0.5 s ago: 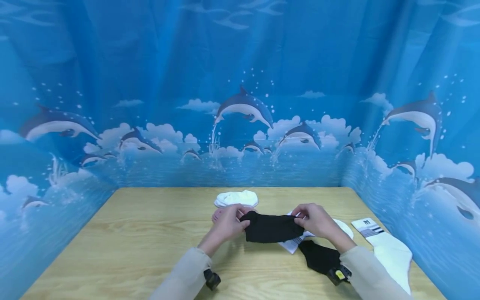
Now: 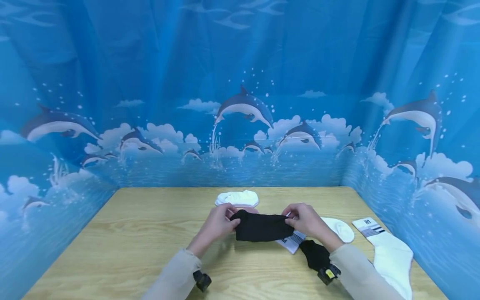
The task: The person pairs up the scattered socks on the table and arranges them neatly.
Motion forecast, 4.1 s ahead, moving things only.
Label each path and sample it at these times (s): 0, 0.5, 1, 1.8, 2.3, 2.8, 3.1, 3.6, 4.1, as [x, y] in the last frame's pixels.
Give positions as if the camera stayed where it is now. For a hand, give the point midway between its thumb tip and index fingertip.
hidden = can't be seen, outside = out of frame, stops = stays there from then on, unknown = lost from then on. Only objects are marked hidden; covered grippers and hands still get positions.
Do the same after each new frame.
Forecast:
black ankle sock: [262, 227] [248, 229] [238, 234] [232, 241] stops
left hand: [238, 219] [228, 221] [217, 226] [212, 233] [211, 235] [210, 235] [214, 233] [219, 241] [216, 243]
right hand: [284, 220] [273, 222] [263, 226] [257, 233] [256, 235] [256, 237] [251, 237] [246, 243] [247, 244]

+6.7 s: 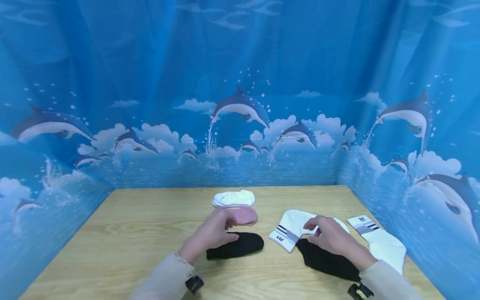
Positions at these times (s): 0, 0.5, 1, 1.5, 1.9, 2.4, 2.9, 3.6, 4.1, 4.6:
black ankle sock: [329, 261] [329, 261] [333, 260] [334, 266] [334, 264] [331, 262] [327, 256] [298, 240] [285, 238] [273, 237]
left hand: [236, 234] [278, 239] [305, 246] [301, 259] [309, 253] [307, 255] [302, 249] [272, 232] [260, 231] [250, 232]
right hand: [305, 236] [344, 250] [356, 258] [356, 262] [354, 260] [350, 255] [348, 247] [323, 236] [308, 233] [299, 230]

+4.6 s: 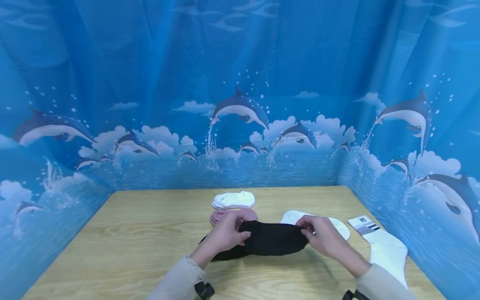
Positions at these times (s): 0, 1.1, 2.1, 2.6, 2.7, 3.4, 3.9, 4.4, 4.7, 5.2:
black ankle sock: [272, 238] [245, 235] [233, 236] [232, 239] [232, 241] [233, 242] stops
left hand: [250, 233] [224, 227] [210, 231] [209, 234] [210, 234] [208, 236] [208, 235] [216, 245] stops
right hand: [299, 231] [274, 225] [259, 227] [257, 231] [257, 232] [258, 232] [256, 228] [249, 237] [252, 240] [255, 240]

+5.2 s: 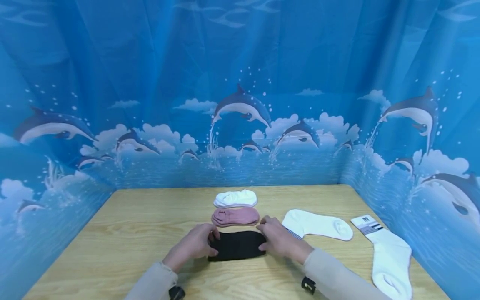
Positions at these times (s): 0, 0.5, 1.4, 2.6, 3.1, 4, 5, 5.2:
left hand: [217, 248] [216, 246] [217, 244] [218, 243] [239, 232] [280, 226] [286, 237] [286, 238]
right hand: [257, 239] [255, 244] [257, 241] [256, 239] [273, 224] [321, 221] unknown

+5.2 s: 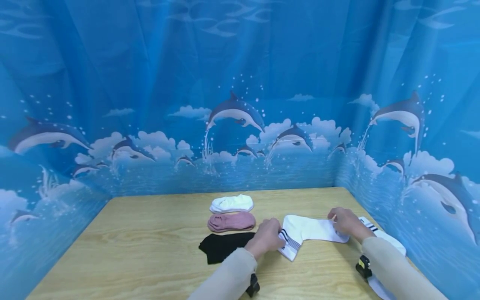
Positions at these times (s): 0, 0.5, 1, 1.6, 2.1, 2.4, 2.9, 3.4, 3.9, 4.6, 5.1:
white crew sock with striped cuff: [307, 228] [306, 228] [298, 227] [283, 228] [278, 229] [275, 229] [272, 229] [264, 232] [253, 239] [240, 249] [235, 260]
left hand: [282, 242] [280, 238] [271, 236] [252, 235] [245, 236] [242, 237] [237, 238] [231, 240] [220, 248] [203, 264] [195, 277]
right hand: [333, 223] [332, 226] [324, 222] [311, 226] [306, 227] [303, 226] [301, 227] [295, 230] [287, 236] [275, 244] [270, 252]

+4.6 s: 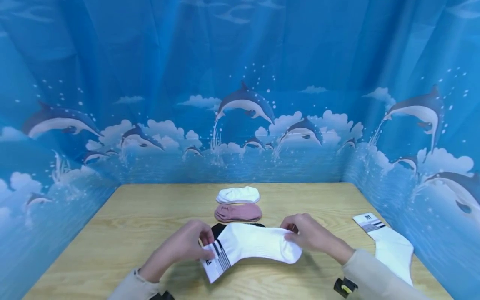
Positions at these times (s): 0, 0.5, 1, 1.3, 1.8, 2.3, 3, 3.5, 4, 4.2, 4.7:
white crew sock with striped cuff: [250, 241] [245, 251] [242, 265] stops
left hand: [211, 254] [203, 265] [202, 274] [201, 279] [196, 279] [195, 281] [195, 281] [195, 282] [196, 282] [196, 280] [212, 283]
right hand: [282, 237] [277, 244] [277, 258] [276, 261] [276, 261] [276, 262] [276, 262] [277, 263] [277, 262] [276, 260] [271, 267]

